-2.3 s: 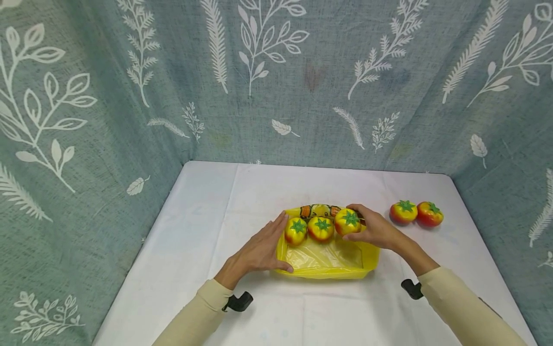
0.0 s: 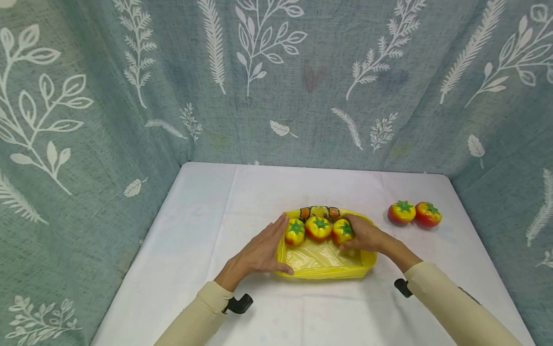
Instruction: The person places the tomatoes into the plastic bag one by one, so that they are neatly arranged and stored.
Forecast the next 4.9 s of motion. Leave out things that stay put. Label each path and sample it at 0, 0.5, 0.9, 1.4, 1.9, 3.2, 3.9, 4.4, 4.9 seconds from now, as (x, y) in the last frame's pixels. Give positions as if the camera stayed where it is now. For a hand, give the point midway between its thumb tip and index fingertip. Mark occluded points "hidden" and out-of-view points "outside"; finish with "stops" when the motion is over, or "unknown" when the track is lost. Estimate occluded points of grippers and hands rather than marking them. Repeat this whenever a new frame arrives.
right hand: (329, 231) (331, 229) (333, 228) (341, 226) (355, 222) (402, 211) stops

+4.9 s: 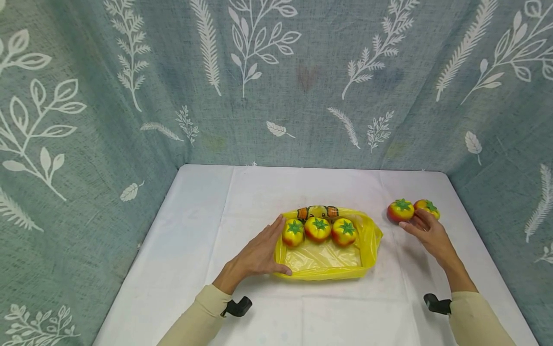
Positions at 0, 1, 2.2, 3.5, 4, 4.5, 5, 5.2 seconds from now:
red and yellow tomato: (401, 210) (400, 211) (401, 210) (402, 211) (403, 207) (401, 198) (396, 197) (392, 197)
right hand: (399, 214) (394, 214) (392, 209) (394, 209) (395, 205) (392, 196) (386, 195) (382, 195)

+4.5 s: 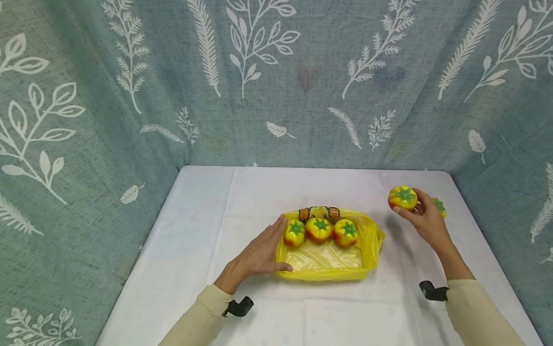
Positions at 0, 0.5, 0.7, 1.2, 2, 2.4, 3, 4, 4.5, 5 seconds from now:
red and yellow tomato: (403, 199) (398, 197) (393, 197) (377, 202) (350, 213) (331, 225) (314, 241) (301, 255) (298, 259) (297, 260)
right hand: (394, 197) (388, 195) (384, 196) (368, 201) (340, 213) (320, 225) (303, 239) (292, 254) (288, 256) (286, 257)

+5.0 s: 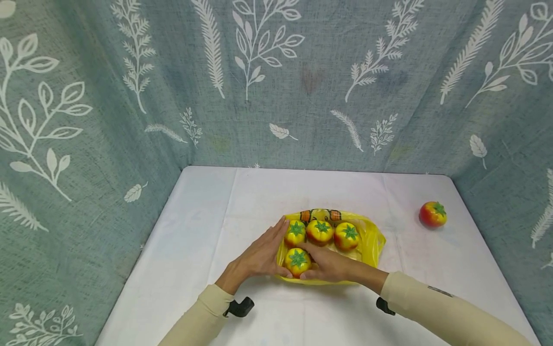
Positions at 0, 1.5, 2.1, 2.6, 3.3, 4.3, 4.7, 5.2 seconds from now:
right hand: (287, 259) (291, 258) (295, 255) (302, 246) (336, 211) (403, 194) (421, 198) (427, 205)

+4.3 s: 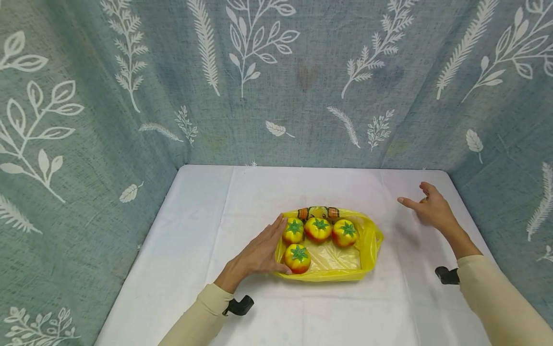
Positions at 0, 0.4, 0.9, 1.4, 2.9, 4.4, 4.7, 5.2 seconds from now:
red and yellow tomato: (429, 209) (429, 209) (429, 209) (430, 209) (432, 208) (422, 186) (410, 185) (376, 195)
right hand: (400, 190) (418, 194) (424, 200) (425, 204) (422, 207) (408, 183) (394, 182) (360, 194)

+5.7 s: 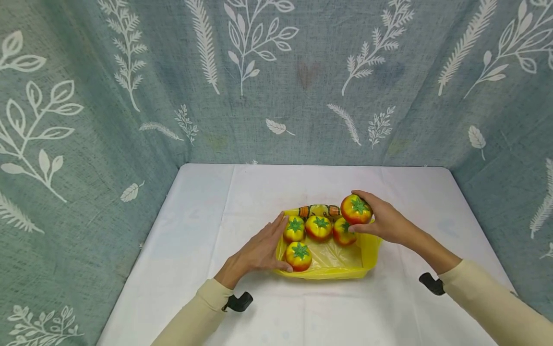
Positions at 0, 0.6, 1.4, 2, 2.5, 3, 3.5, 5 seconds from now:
red and yellow tomato: (356, 210) (342, 227) (334, 245) (329, 247) (322, 253) stops
right hand: (340, 210) (324, 228) (317, 245) (314, 247) (306, 255) (306, 255) (306, 257) (310, 252)

